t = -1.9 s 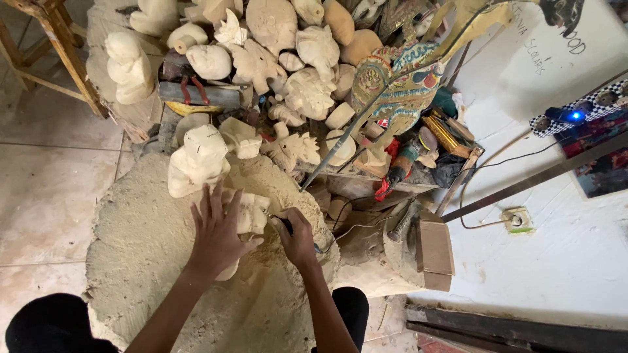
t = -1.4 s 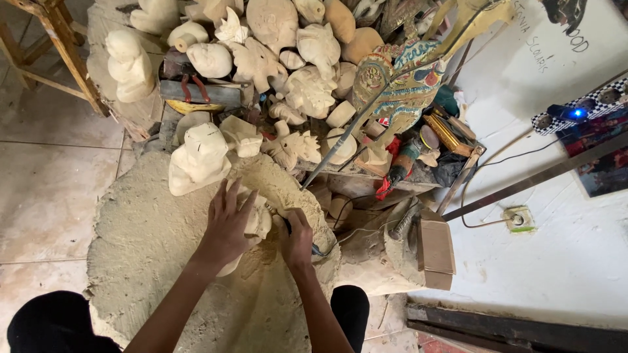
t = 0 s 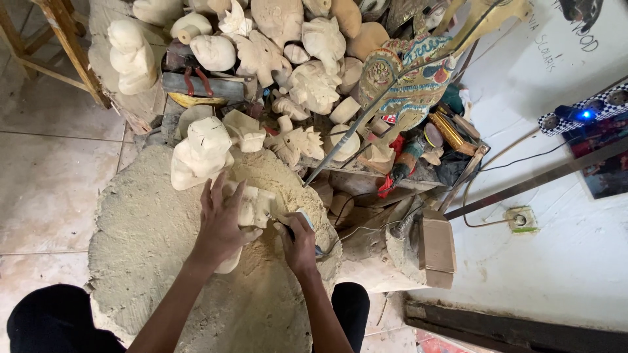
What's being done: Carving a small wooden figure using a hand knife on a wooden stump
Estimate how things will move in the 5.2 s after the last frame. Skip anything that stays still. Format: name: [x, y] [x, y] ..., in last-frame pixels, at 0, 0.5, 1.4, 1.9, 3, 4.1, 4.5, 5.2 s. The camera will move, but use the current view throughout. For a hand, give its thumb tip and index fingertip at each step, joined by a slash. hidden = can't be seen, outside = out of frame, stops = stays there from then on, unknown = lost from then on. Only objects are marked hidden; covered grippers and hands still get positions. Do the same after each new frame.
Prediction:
small pale wooden figure: [246, 212] [245, 211] [254, 198] [250, 198] [254, 195] stops
black corded rotary carving tool: [289, 230] [289, 228] [283, 219] [282, 219] [285, 218] [292, 213] [287, 213] [283, 220]
left hand: [261, 232]/[245, 180] [261, 240]/[234, 179] [257, 217]/[246, 162] [258, 223]/[241, 173] [257, 217]/[253, 170] [256, 216]/[251, 169] [255, 217]/[248, 168] [256, 216]/[249, 163]
right hand: [275, 222]/[278, 221] [274, 220]/[280, 221] [271, 209]/[274, 208] [271, 210]/[275, 207] [276, 206]/[277, 204] [282, 204]/[284, 201] [278, 203]/[279, 202] [274, 208]/[275, 207]

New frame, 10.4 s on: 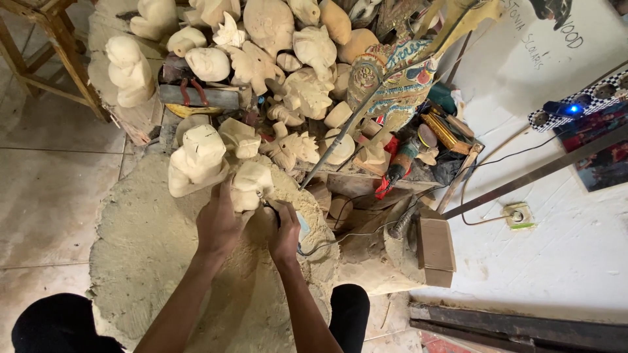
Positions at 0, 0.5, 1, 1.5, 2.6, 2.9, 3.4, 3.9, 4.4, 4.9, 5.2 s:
right hand: [269, 209]/[271, 204] [258, 213]/[265, 207] [256, 215]/[262, 209] [259, 212]/[264, 206] [269, 209]/[275, 204] [267, 209]/[270, 200] [269, 210]/[272, 201] [267, 213]/[270, 206] stops

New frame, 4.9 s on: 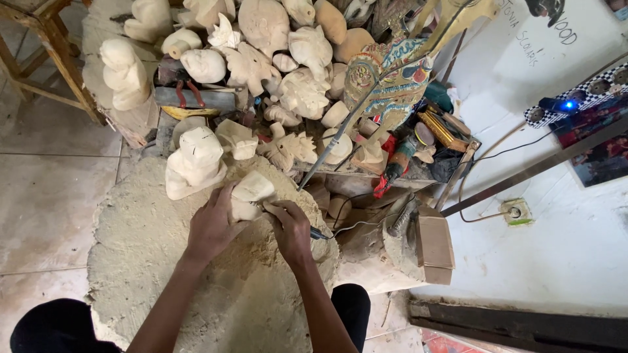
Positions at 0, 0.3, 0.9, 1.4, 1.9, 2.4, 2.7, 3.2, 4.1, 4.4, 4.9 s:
right hand: [264, 213]/[264, 207] [263, 216]/[264, 206] [270, 210]/[274, 206] [265, 205]/[268, 204] [264, 206]/[268, 206] [267, 207]/[271, 207] [260, 212]/[266, 209] [279, 207]/[283, 202] [268, 207]/[271, 207] [262, 212]/[267, 211] [271, 204]/[273, 202]

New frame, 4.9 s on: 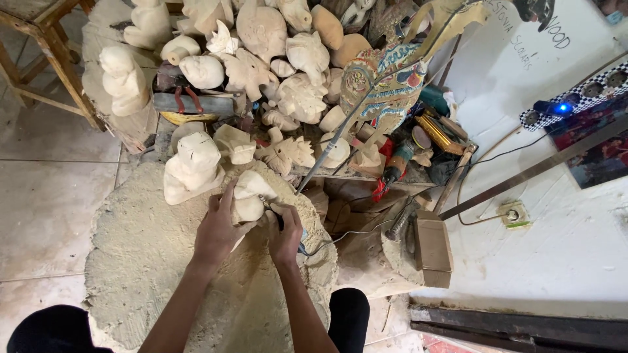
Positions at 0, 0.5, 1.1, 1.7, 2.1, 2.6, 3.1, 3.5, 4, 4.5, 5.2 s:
black corded rotary carving tool: [279, 220] [277, 223] [277, 225] [278, 224] [276, 225] [279, 223] [277, 224] [274, 227] [273, 228] [269, 227] [282, 223]
left hand: [255, 225]/[234, 179] [255, 225]/[235, 179] [255, 225]/[235, 179] [256, 224]/[230, 181] [256, 224]/[231, 180] [255, 225]/[231, 183] [255, 223]/[231, 181] [250, 219]/[227, 180] [252, 219]/[229, 182] [249, 226]/[231, 189] [247, 227]/[231, 192]
right hand: [269, 208]/[271, 206] [267, 213]/[270, 212] [264, 216]/[268, 213] [265, 214]/[269, 211] [263, 216]/[268, 215] [267, 213]/[271, 212] [268, 214]/[271, 212] [265, 219]/[269, 218] [262, 218]/[266, 215] [256, 221]/[259, 216] [271, 217]/[273, 214]

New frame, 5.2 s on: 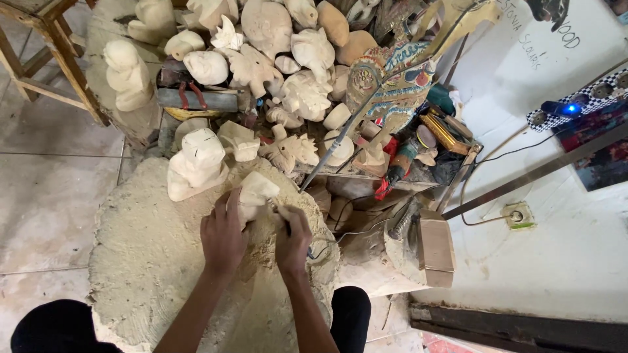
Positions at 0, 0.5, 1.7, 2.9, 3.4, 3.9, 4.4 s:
black corded rotary carving tool: [286, 222] [288, 218] [270, 227] stops
right hand: [275, 215]/[277, 212] [281, 207]/[283, 205] [255, 221]/[263, 215] [260, 218]/[265, 217] stops

